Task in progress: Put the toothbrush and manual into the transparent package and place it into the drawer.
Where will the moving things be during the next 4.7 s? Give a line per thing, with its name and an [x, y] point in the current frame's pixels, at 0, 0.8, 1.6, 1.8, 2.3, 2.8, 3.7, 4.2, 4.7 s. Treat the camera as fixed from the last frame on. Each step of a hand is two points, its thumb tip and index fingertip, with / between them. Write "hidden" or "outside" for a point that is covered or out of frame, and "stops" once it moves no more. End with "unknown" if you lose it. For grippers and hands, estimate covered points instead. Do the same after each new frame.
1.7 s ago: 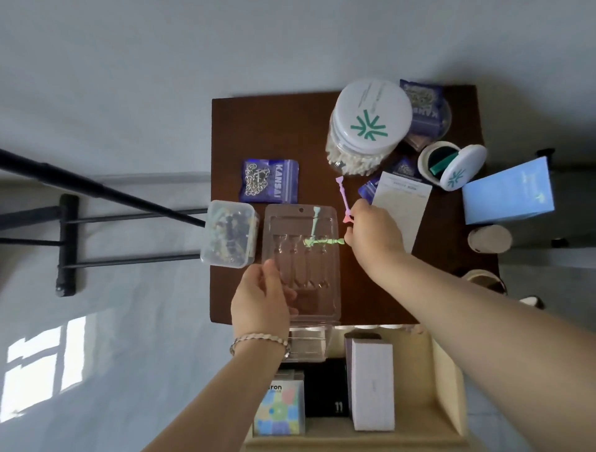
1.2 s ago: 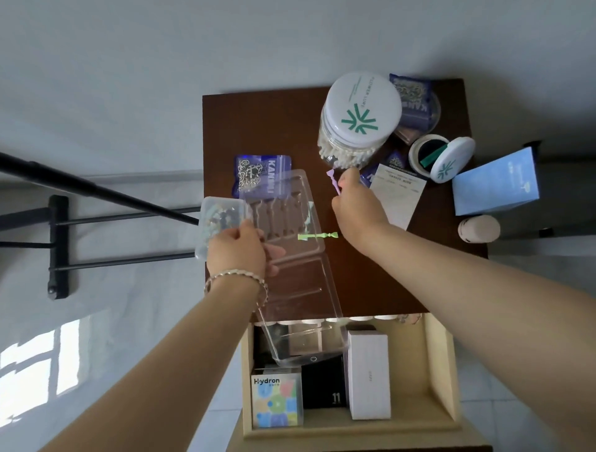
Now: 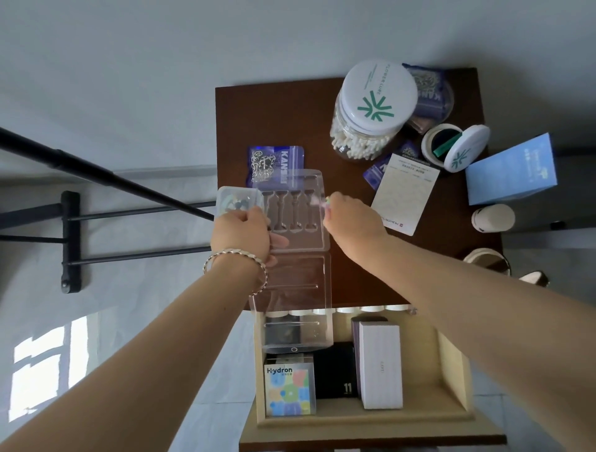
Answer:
transparent plastic clamshell package: [292, 253] [399, 285] [399, 309] [400, 313] [385, 304] [387, 308] [382, 300] [381, 301] [369, 270]
small blue toothbrush: hidden [408, 237] [401, 264] [391, 263] [404, 242] [383, 248] [363, 255] [357, 244] [351, 232]
small green toothbrush: hidden [437, 227] [431, 247] [422, 253] [443, 232] [415, 274] [419, 270] [392, 249] [365, 228]
small purple toothbrush: [319, 200] [437, 199] [422, 234] [415, 239] [444, 216] [390, 258] [433, 228] [416, 251] [398, 275]
small pink toothbrush: hidden hidden [435, 244] [429, 253] [451, 231] [409, 265] hidden hidden [409, 259]
left hand: [253, 208]/[271, 220] [379, 228]/[384, 241] [397, 273]/[398, 273] [389, 275]/[394, 285] [374, 272]/[378, 276] [370, 254]/[379, 270] [356, 274]/[369, 276] [359, 237]/[370, 266] [371, 228]/[362, 253]
right hand: [327, 201]/[331, 203] [398, 231]/[404, 207] [396, 246]/[396, 244] [387, 254]/[388, 248] [407, 222]/[412, 235] [376, 263]/[383, 271] [410, 233]/[404, 237] unknown

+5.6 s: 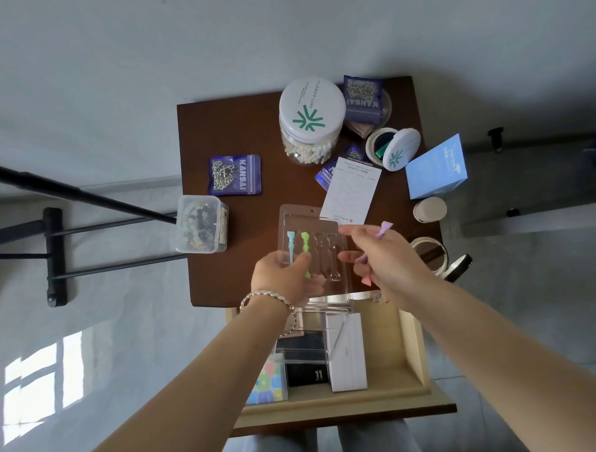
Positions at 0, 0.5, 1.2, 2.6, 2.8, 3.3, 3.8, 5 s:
transparent plastic clamshell package: [314, 280] [314, 275] [321, 271] [317, 267] [316, 267] [318, 274] [309, 262] [281, 262]
small blue toothbrush: [292, 248] [288, 243] [301, 242] [296, 233] [293, 232] [296, 241] [288, 231] [258, 230]
small green toothbrush: [306, 252] [304, 246] [316, 242] [312, 234] [309, 233] [311, 242] [304, 232] [273, 242]
small purple toothbrush: [375, 241] [354, 245] [329, 233] [325, 237] [323, 237] [325, 247] [318, 237] [287, 241]
small pink toothbrush: [367, 279] [364, 261] [359, 236] [342, 238] [339, 225] [343, 251] [330, 222] [299, 239]
left hand: [307, 252]/[297, 255] [305, 245]/[293, 247] [322, 241]/[320, 252] [314, 235]/[314, 246] [312, 232]/[311, 238] [316, 240]/[314, 253] [307, 232]/[305, 246] [257, 229]/[278, 240]
right hand: [347, 230]/[334, 229] [346, 229]/[335, 238] [323, 230]/[329, 237] [339, 238]/[332, 228] [345, 233]/[337, 224] [360, 256]/[328, 220] [329, 259]/[329, 234] [357, 209]/[365, 203]

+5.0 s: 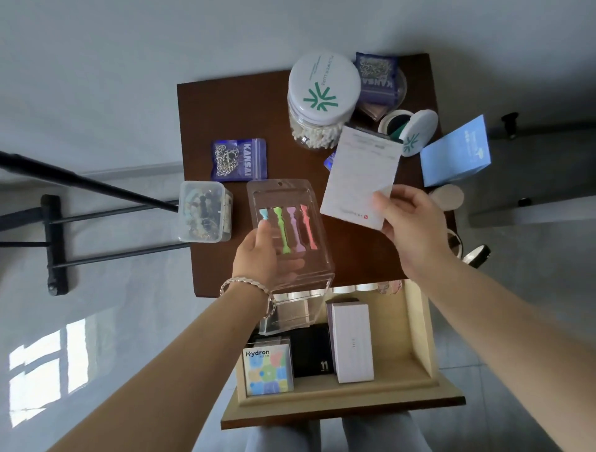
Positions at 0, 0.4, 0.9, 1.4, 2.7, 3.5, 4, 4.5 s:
transparent plastic clamshell package: [291, 252] [322, 258] [343, 281] [338, 263] [341, 284] [322, 279] [340, 291] [343, 299]
white paper manual card: [361, 177] [324, 234] [342, 279] [338, 256] [335, 238] [317, 278] [337, 295] [343, 302]
left hand: [265, 217]/[287, 228] [318, 227]/[320, 224] [323, 218]/[332, 243] [318, 215]/[320, 225] [332, 282]/[329, 242] [305, 237]/[327, 228] [344, 252]/[351, 256] [334, 253]/[343, 255]
right hand: [372, 195]/[381, 190] [334, 249]/[354, 239] [354, 222]/[351, 223] [358, 236]/[350, 232] [360, 276]/[354, 260] [393, 249]/[363, 259] [351, 261]/[348, 256] [361, 251]/[357, 254]

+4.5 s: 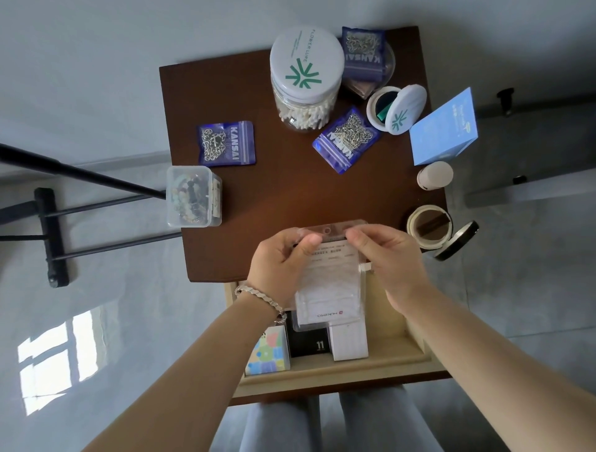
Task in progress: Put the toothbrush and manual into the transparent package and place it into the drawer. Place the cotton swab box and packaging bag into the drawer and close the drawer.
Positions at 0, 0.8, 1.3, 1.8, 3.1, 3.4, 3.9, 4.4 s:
transparent plastic clamshell package: [328, 277] [322, 324] [306, 317] [272, 299] [278, 298] stops
small green toothbrush: hidden hidden [306, 327] [274, 306] stops
small pink toothbrush: hidden hidden [297, 313] [272, 290] stops
white paper manual card: [329, 281] [322, 328] hidden hidden hidden hidden hidden hidden
large white round compact with green logo: [306, 62] [306, 62] [306, 62] [306, 62] [306, 62] [300, 69] [337, 192] [347, 252]
left hand: [320, 233]/[328, 235] [302, 335]/[293, 308] [289, 309]/[300, 305] [254, 298]/[258, 268] [276, 156]/[276, 132] [261, 127]/[259, 102] [330, 175]/[333, 176] [341, 231]/[342, 231]
right hand: [346, 230]/[341, 234] [329, 308]/[329, 288] [309, 309]/[320, 285] [297, 292]/[303, 292] [339, 131]/[342, 104] [275, 105]/[301, 21] [310, 231]/[336, 143] [416, 237]/[489, 166]

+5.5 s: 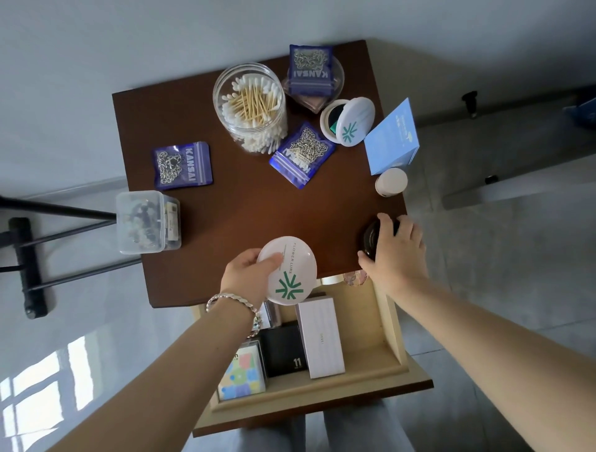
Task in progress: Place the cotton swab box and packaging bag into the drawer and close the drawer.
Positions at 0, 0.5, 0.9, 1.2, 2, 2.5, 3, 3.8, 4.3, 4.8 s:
large white round compact with green logo: [287, 270] [287, 285] [350, 320] [353, 335] [352, 330] [360, 324] stops
round powder compact with black lid: [380, 239] [309, 279] [359, 336] [362, 343] [364, 340] [371, 337] stops
small white hinged compact with green logo: [347, 121] [347, 121] [347, 121] [347, 121] [347, 121] [347, 121] [338, 118] [297, 207] [261, 199] [239, 212]
left hand: [280, 252]/[279, 249] [278, 262]/[288, 265] [308, 305]/[317, 308] [307, 318]/[318, 318] [302, 302]/[315, 304] [280, 227]/[293, 222] [271, 145]/[286, 134] [271, 173]/[303, 196] [267, 192]/[262, 183] [246, 203]/[238, 196]
right hand: [356, 252]/[380, 213] [303, 268]/[300, 236] [347, 339]/[341, 297] [366, 341]/[343, 315] [372, 347]/[348, 335] [350, 209]/[334, 207] [335, 138]/[347, 89] [280, 235]/[305, 169] [304, 134]/[314, 106] [308, 113]/[310, 119]

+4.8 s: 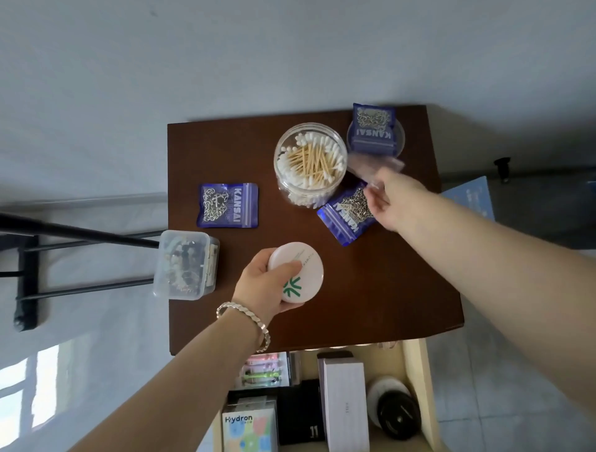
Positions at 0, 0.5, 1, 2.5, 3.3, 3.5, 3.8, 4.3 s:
small white hinged compact with green logo: [295, 272] [329, 342] [407, 425] [398, 430] [406, 417] stops
pink square makeup case: [374, 168] [364, 339] outside hidden [398, 407] stops
clear round cotton swab jar: [310, 164] [310, 164] [310, 164] [310, 164] [309, 168] [292, 203] [288, 207] [279, 231]
clear round plastic lid: [377, 137] [377, 137] [377, 137] [377, 137] [377, 137] [377, 137] [377, 137] [346, 169]
left hand: [300, 260]/[293, 252] [331, 327]/[326, 314] [398, 384]/[394, 359] [346, 369]/[349, 369] [279, 227]/[262, 188] [316, 238]/[251, 158] [318, 238]/[253, 146] [312, 259]/[233, 179]
right hand: [369, 172]/[371, 178] [360, 378]/[353, 365] [393, 420]/[382, 374] [398, 444]/[376, 415] [322, 193]/[325, 184] [311, 218]/[309, 216] [363, 167]/[364, 140] [359, 177]/[353, 180]

